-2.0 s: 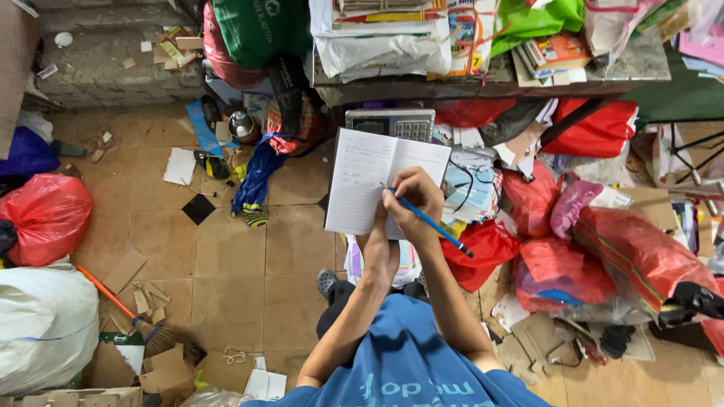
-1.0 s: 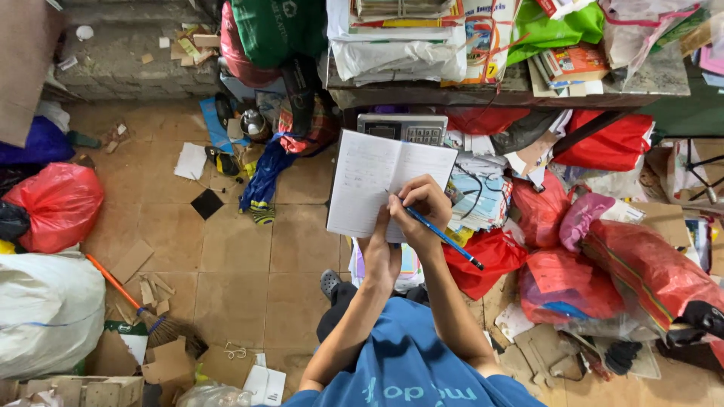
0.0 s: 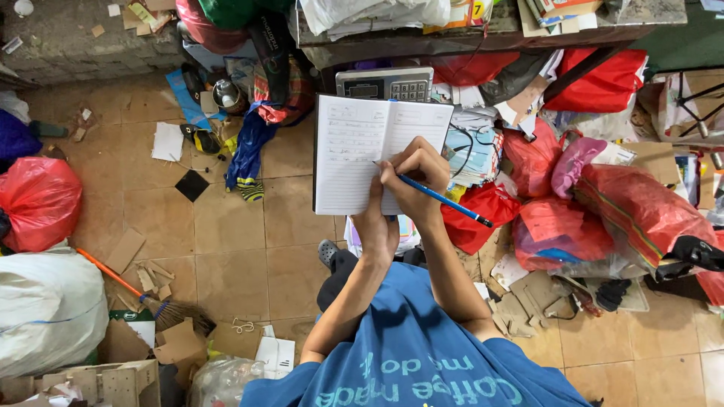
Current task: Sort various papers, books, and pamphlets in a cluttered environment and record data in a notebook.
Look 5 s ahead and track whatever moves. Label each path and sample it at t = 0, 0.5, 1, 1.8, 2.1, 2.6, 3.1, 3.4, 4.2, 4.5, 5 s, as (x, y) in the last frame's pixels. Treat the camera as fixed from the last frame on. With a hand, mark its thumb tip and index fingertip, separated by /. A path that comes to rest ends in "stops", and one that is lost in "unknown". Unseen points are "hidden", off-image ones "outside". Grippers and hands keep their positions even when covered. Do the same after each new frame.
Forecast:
blue pencil: (436, 197) (438, 194) (439, 194) (443, 195) (442, 197) (443, 196) (445, 197) (450, 197) (447, 199) (447, 198) (466, 193)
right hand: (384, 162)/(403, 175) (389, 160)/(407, 172) (393, 159)/(409, 172) (395, 159)/(413, 173) (395, 160)/(413, 174) (398, 159)/(415, 173) (398, 159)/(416, 174) (401, 161)/(420, 175) (403, 160)/(419, 174) (405, 159)/(422, 174) (421, 157)/(435, 174)

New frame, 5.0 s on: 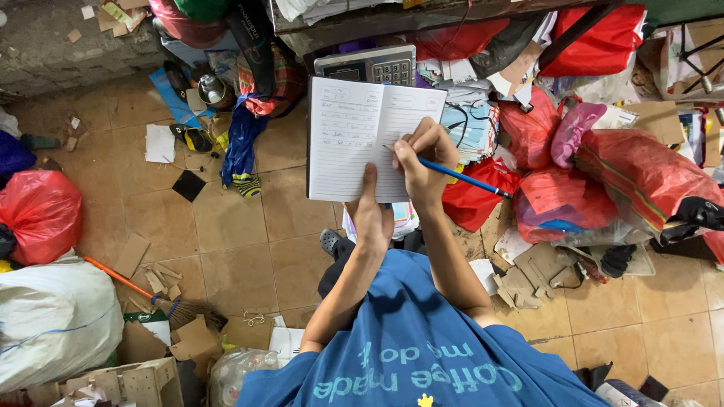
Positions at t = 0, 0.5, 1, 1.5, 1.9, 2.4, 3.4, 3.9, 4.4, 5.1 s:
black pocket notebook: (376, 140) (384, 147) (441, 147) (469, 190) (438, 217) (414, 243) (505, 219) (535, 212) (486, 170) (581, 23)
blue pencil: (449, 172) (497, 190) (513, 178) (546, 176) (543, 195) (511, 242) (462, 202) hidden hidden hidden
left hand: (371, 169)/(364, 157) (370, 170)/(368, 158) (389, 172)/(388, 158) (336, 218)/(372, 175) (326, 229)/(355, 194) (399, 201)/(415, 190) (449, 200)/(467, 185) (481, 196)/(471, 183) (444, 164)/(439, 159) (519, 102)/(506, 68)
right hand: (400, 140)/(416, 155) (483, 162)/(455, 149) (462, 148)/(477, 148) (486, 155)/(503, 153) (478, 171)/(497, 171) (464, 207)/(482, 209) (529, 211)/(543, 192) (501, 226)/(503, 211) (461, 208)/(464, 190) (543, 77)/(546, 66)

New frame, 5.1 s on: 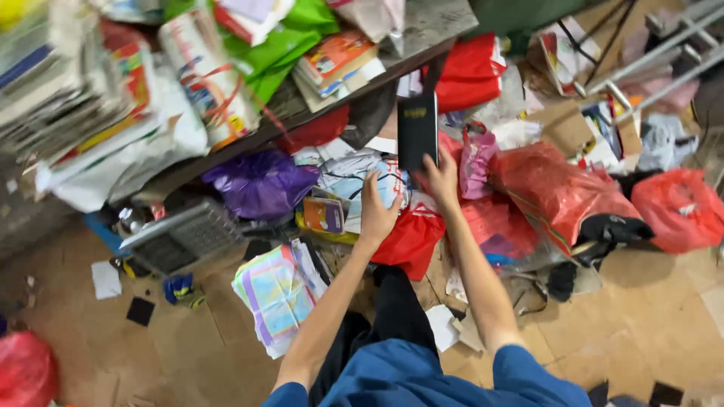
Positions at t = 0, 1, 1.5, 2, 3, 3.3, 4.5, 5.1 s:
black pocket notebook: (417, 131) (461, 21) stops
tied paper bundle with map cover: (281, 294) (281, 294) (281, 294) (281, 294) (299, 287) (280, 299) (274, 302) (282, 314)
left hand: (401, 197)/(377, 171) (366, 254)/(344, 236) (332, 321)/(307, 313) (308, 368)/(286, 364) (272, 348)/(257, 331) (271, 355)/(258, 338) (293, 367)/(278, 355) (281, 374)/(273, 364)
right hand: (425, 156)/(427, 144) (403, 149)/(410, 139) (343, 292)/(338, 284) (330, 309)/(327, 300) (313, 307)/(315, 282) (307, 301)/(302, 279) (311, 290)/(309, 285) (320, 308)/(322, 305)

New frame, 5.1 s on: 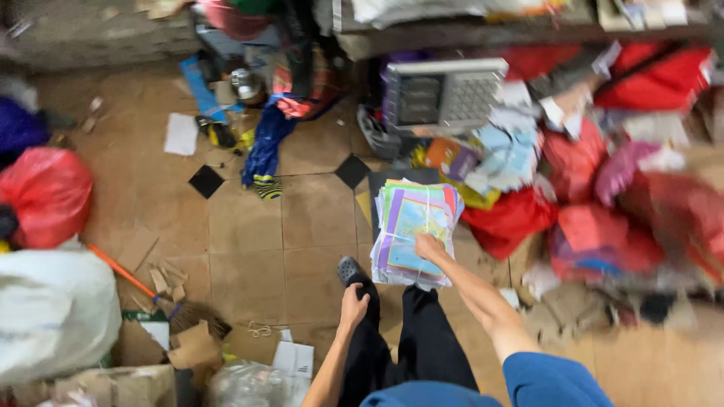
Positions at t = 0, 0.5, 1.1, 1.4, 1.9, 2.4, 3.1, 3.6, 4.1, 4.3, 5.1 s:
tied paper bundle with map cover: (415, 233) (433, 292) (495, 348) (526, 348) (553, 295) (617, 280) (650, 245) (711, 7) outside outside outside
left hand: (367, 293)/(360, 281) (360, 274)/(378, 279) (398, 308)/(414, 307) (416, 313)/(437, 311) (431, 284)/(449, 281) (470, 292)/(484, 283) (499, 269)/(509, 266) (506, 119)/(514, 117) (533, 51)/(536, 48) (552, 49)/(540, 43) (534, 81)/(529, 81)
right hand: (422, 248)/(421, 247) (430, 297)/(440, 308) (476, 342)/(497, 365) (504, 334)/(532, 359) (533, 291)/(559, 311) (594, 277)/(622, 290) (626, 237)/(651, 250) (690, 45)/(723, 51) outside outside (636, 22)/(647, 25)

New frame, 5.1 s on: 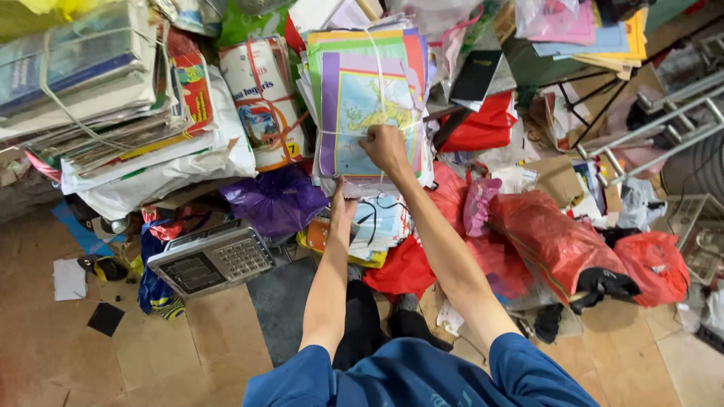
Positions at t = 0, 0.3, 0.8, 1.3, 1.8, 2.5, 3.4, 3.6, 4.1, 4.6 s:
tied paper bundle with map cover: (368, 111) (381, 175) (405, 273) (423, 305) (381, 314) (307, 309) (289, 306) stops
white-and-red folder with lilac receipt pad: (331, 15) (331, 15) (331, 15) (331, 15) (331, 15) (331, 15) (331, 15) (331, 15) (439, 23) (454, 5)
left hand: (340, 176)/(342, 171) (346, 226)/(345, 221) (364, 296)/(354, 294) (384, 310)/(372, 300) (360, 340)/(348, 339) (314, 344)/(307, 349) (368, 276)/(356, 271) (373, 238)/(371, 237) (338, 127)/(324, 122) (349, 109)/(315, 116)
right hand: (360, 143)/(371, 142) (370, 202)/(377, 204) (404, 282)/(407, 283) (421, 314)/(426, 312) (384, 327)/(386, 320) (314, 317)/(314, 312) (407, 209)/(416, 185) (403, 138)/(423, 106) (371, 97)/(390, 45) (382, 114)/(395, 82)

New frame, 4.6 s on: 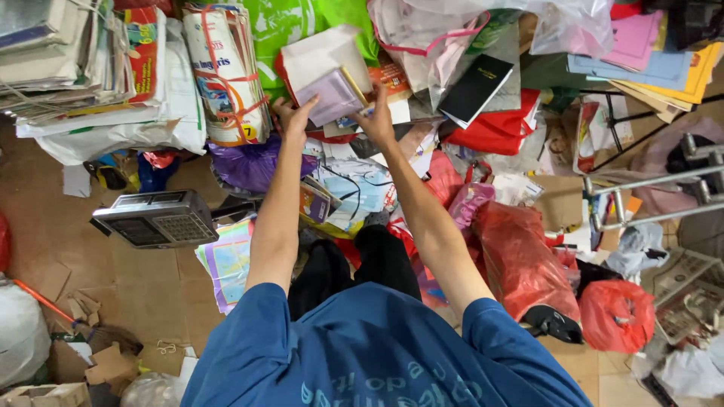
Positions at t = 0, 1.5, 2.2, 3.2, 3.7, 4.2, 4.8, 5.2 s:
white-and-red folder with lilac receipt pad: (326, 77) (284, 149) (276, 168) (294, 206) (298, 222) (306, 237) (302, 212) (313, 217)
stack of books with orange UN 2019 cover: (384, 90) (371, 84) (368, 74) (355, 179) (352, 202) (353, 231) (342, 187) (360, 222)
left hand: (319, 97)/(285, 94) (292, 174)/(276, 165) (285, 198)/(268, 192) (303, 220)/(293, 211) (303, 223)/(323, 218) (332, 240)/(332, 232) (327, 232)/(323, 235) (301, 231)/(304, 230)
right hand: (349, 114)/(372, 80) (357, 91)/(358, 93) (355, 72)/(357, 74) (362, 223)/(372, 211) (368, 250)/(373, 237) (369, 258)/(373, 250) (377, 215)/(392, 205) (373, 178)/(375, 167)

